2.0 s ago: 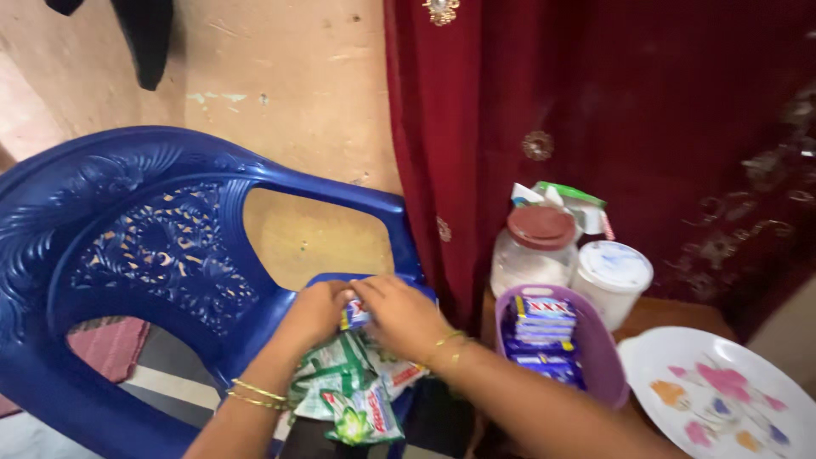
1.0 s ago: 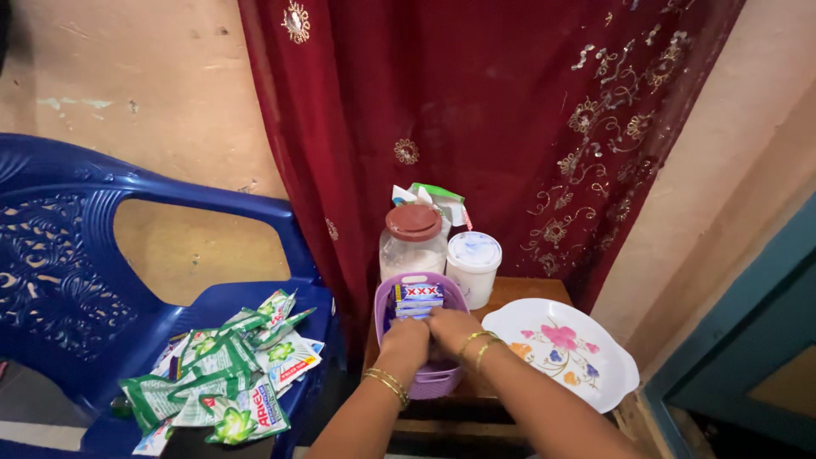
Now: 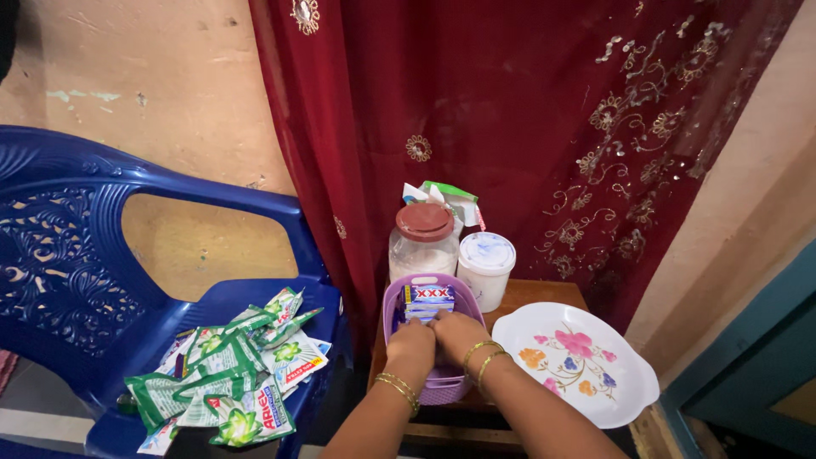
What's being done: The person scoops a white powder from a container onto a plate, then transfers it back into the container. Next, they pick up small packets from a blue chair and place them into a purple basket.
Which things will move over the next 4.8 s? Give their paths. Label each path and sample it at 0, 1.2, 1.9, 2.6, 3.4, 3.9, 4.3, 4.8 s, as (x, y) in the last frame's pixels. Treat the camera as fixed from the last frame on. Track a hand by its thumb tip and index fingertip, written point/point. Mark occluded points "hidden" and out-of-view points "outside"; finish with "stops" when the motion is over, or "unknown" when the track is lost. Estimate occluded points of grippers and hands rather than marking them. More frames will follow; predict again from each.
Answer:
blue XXX soap packet: hidden hidden (163, 357) (163, 357) (166, 314) (271, 313) (424, 330) hidden
left hand: (424, 345)/(422, 333) (284, 333)/(283, 326) (160, 376)/(141, 368) (152, 382)/(131, 387) (152, 300)/(149, 300) (262, 299)/(264, 291) (414, 350)/(417, 310) (420, 345)/(420, 333)
right hand: (434, 357)/(430, 338) (302, 329)/(303, 319) (170, 385)/(162, 367) (173, 378)/(158, 360) (165, 374)/(167, 328) (292, 326)/(275, 286) (446, 349)/(425, 312) (441, 336)/(433, 325)

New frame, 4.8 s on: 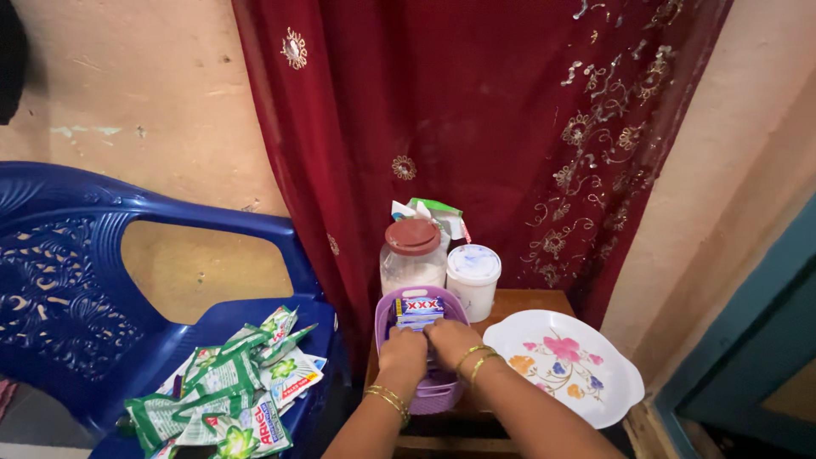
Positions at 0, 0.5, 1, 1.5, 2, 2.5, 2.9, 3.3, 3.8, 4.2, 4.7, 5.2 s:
blue XXX soap packet: hidden hidden hidden hidden hidden hidden hidden hidden hidden (179, 349) (206, 329) (237, 354)
left hand: (417, 355)/(416, 344) (415, 343)/(416, 336) (416, 349)/(415, 338) (227, 360)/(235, 349) (149, 414)/(143, 416) (155, 422)/(144, 430) (159, 416)/(165, 414) (170, 397)/(181, 393) (172, 395)/(190, 387) (167, 362)/(171, 351) (196, 329)/(191, 315) (229, 345)/(223, 334)
right hand: (437, 345)/(429, 335) (432, 342)/(424, 328) (429, 348)/(422, 332) (265, 360)/(257, 343) (220, 403)/(210, 381) (214, 402)/(205, 377) (214, 405)/(202, 377) (218, 405)/(204, 374) (224, 400)/(209, 369) (217, 398)/(206, 370) (215, 388)/(211, 341) (258, 379)/(245, 328)

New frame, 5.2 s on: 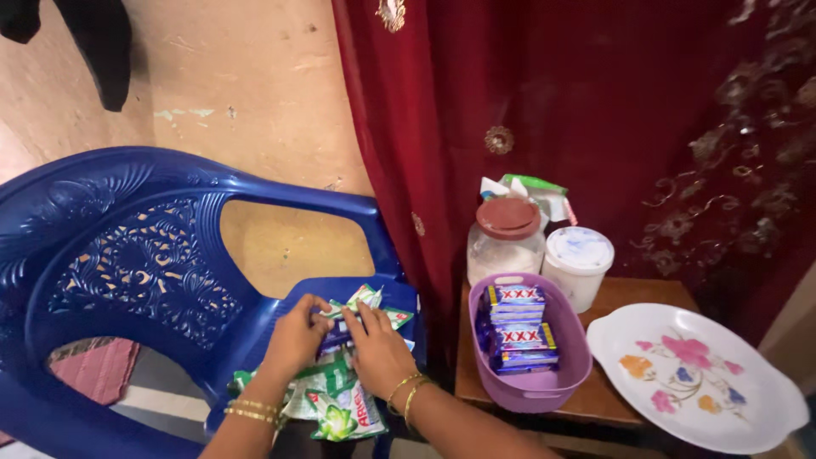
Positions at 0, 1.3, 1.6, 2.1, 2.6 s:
blue XXX soap packet: (337, 334) (532, 337) (545, 340) (536, 354) hidden
left hand: (328, 324)/(323, 313) (523, 358)/(524, 315) (532, 355)/(533, 326) (527, 352)/(525, 329) (529, 347)/(532, 322)
right hand: (356, 361)/(346, 311) (542, 358)/(537, 318) (557, 361)/(549, 326) (550, 352)/(540, 328) (553, 354)/(547, 324)

